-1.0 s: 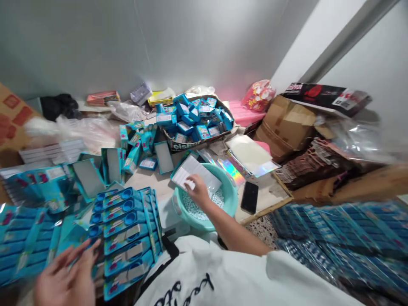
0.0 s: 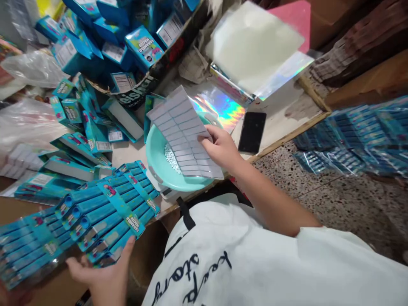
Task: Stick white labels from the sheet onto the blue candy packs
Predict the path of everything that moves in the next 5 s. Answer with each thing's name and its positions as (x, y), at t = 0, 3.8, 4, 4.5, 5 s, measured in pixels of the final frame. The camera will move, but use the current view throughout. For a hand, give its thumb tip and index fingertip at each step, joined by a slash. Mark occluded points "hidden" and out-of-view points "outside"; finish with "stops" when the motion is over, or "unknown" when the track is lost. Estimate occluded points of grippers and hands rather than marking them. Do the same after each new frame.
holographic-backed white label sheet: (185, 134) outside (59, 302) (84, 272) (76, 281)
left hand: (135, 237)/(74, 245) outside outside (105, 267)/(57, 275) (86, 291)/(57, 289)
right hand: (201, 138)/(195, 138) outside (105, 287)/(50, 267) (112, 280)/(66, 257) (94, 275)/(71, 256)

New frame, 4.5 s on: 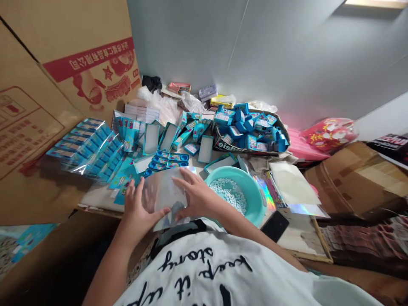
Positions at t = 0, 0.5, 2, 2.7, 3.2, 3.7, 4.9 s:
holographic-backed white label sheet: (164, 196) (172, 195) (241, 192) (247, 200) (247, 200) (247, 200) (242, 203)
small white label: hidden hidden (158, 185) (182, 182) (181, 168) (184, 168) hidden
left hand: (166, 207)/(146, 180) (159, 208)/(148, 188) (162, 187)/(152, 182) (178, 177)/(160, 158) (179, 164)/(172, 157) (179, 165)/(177, 168) (147, 170)/(139, 160)
right hand: (176, 219)/(174, 177) (199, 202)/(197, 180) (256, 196)/(264, 189) (187, 181)/(180, 174) (191, 171)/(187, 168) (190, 169)/(192, 165) (258, 198)/(255, 196)

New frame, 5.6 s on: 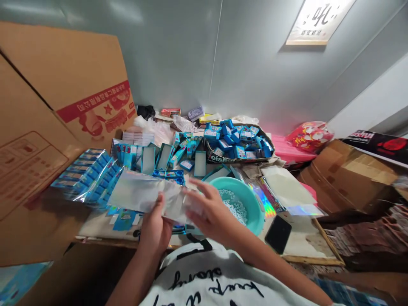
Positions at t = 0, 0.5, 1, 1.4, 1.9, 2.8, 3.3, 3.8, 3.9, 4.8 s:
holographic-backed white label sheet: (152, 196) (157, 201) (169, 186) (232, 204) (247, 208) (247, 208) (235, 218) (254, 218) (249, 194) (158, 189)
left hand: (165, 192)/(167, 190) (172, 206)/(177, 186) (177, 211)/(184, 202) (165, 180)/(155, 175) (175, 172)/(174, 175) (161, 180)/(155, 168) (157, 201)/(145, 190) (163, 199)/(138, 187) (177, 191)/(155, 178) (162, 192)/(152, 186)
right hand: (186, 216)/(179, 198) (188, 201)/(178, 199) (197, 186)/(189, 183) (243, 194)/(240, 191) (181, 172)/(180, 174) (211, 186)/(211, 182) (242, 213)/(249, 210) (266, 215)/(259, 210) (263, 195)/(255, 193) (193, 195)/(190, 183)

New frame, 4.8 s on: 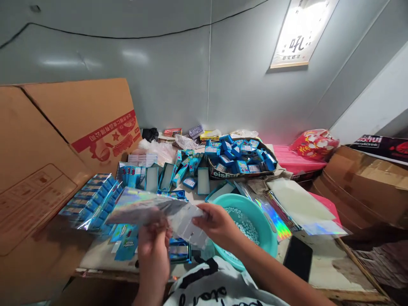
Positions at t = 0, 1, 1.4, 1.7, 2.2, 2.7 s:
holographic-backed white label sheet: (159, 214) (233, 221) (250, 223) stops
left hand: (162, 217)/(153, 211) (164, 227)/(157, 220) (186, 220)/(174, 192) (183, 207)/(181, 195) (178, 191)/(175, 185) (177, 184)/(175, 188)

